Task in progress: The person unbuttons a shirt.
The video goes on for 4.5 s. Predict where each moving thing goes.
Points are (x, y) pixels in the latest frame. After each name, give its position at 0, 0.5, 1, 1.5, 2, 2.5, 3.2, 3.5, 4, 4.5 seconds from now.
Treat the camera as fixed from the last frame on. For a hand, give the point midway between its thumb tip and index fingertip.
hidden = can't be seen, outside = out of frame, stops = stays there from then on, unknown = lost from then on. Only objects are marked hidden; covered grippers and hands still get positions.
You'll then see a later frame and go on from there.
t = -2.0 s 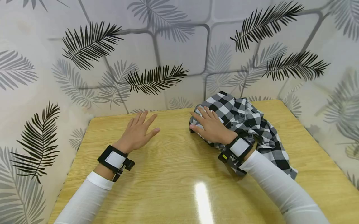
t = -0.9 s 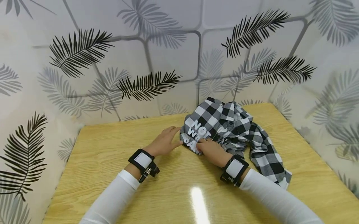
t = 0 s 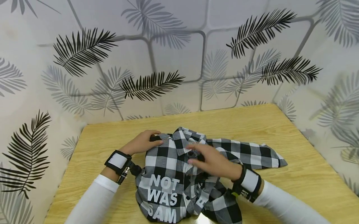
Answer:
black and white checkered shirt: (188, 177) (188, 175) (186, 175) (185, 173) (186, 151) (185, 164) stops
left hand: (165, 136) (158, 144) (141, 151) (132, 147) (116, 114) (147, 130) (153, 157) (153, 155) (161, 158) (165, 187)
right hand: (188, 154) (208, 145) (219, 138) (232, 130) (264, 111) (232, 132) (219, 165) (219, 164) (215, 160) (204, 197)

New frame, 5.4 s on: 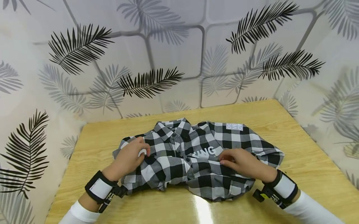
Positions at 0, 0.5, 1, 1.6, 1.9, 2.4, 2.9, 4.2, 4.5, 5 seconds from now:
black and white checkered shirt: (188, 159) (187, 159) (186, 168) (186, 170) (187, 169) (187, 170) (186, 170) (185, 169) (185, 170) (184, 172)
left hand: (153, 152) (171, 171) (158, 167) (150, 154) (144, 146) (143, 162) (148, 144) (181, 138) (183, 136) (182, 141)
right hand: (217, 158) (213, 166) (224, 166) (223, 151) (229, 151) (237, 155) (227, 150) (203, 151) (197, 136) (185, 138)

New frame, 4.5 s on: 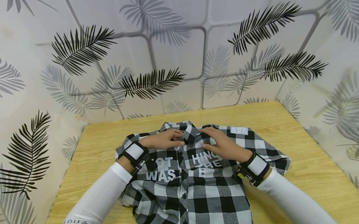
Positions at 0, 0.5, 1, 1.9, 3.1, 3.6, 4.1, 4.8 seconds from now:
left hand: (185, 137) (184, 142) (182, 145) (181, 140) (180, 144) (180, 143) (179, 139) (182, 147)
right hand: (199, 137) (187, 139) (186, 141) (185, 146) (185, 148) (185, 146) (183, 146) (187, 132)

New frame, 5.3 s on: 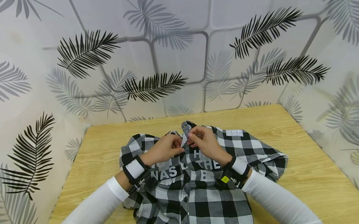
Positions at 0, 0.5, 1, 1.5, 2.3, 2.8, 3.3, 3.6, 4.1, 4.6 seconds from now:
right hand: (189, 134) (186, 147) (186, 148) (185, 149) (183, 147) (184, 143) (184, 145) (184, 144) (184, 144) (188, 135)

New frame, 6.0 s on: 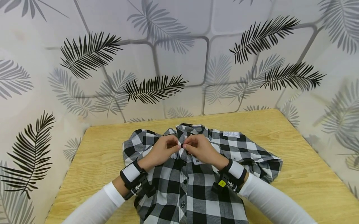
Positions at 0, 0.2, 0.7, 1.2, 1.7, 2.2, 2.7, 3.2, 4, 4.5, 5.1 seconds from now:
black and white checkered shirt: (187, 172) (187, 172) (187, 172) (187, 173) (187, 173) (187, 173) (187, 172) (187, 172) (186, 171) (189, 168) (190, 166)
left hand: (182, 144) (181, 145) (179, 146) (178, 146) (179, 146) (179, 147) (180, 149) (180, 148) (178, 140) (174, 160) (182, 146)
right hand: (184, 143) (184, 144) (182, 146) (182, 147) (182, 147) (182, 148) (182, 148) (182, 147) (182, 150) (190, 140) (192, 136)

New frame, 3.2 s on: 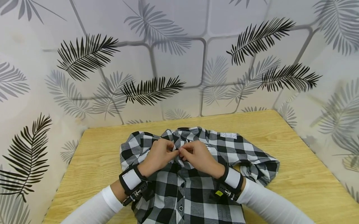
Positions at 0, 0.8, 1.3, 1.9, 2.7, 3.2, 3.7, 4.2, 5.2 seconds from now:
black and white checkered shirt: (185, 174) (184, 173) (186, 169) stops
left hand: (177, 150) (176, 142) (172, 161) (180, 147) (181, 144) (183, 149) (181, 150) (183, 148) (184, 146)
right hand: (180, 148) (179, 151) (188, 141) (190, 137) (187, 149) stops

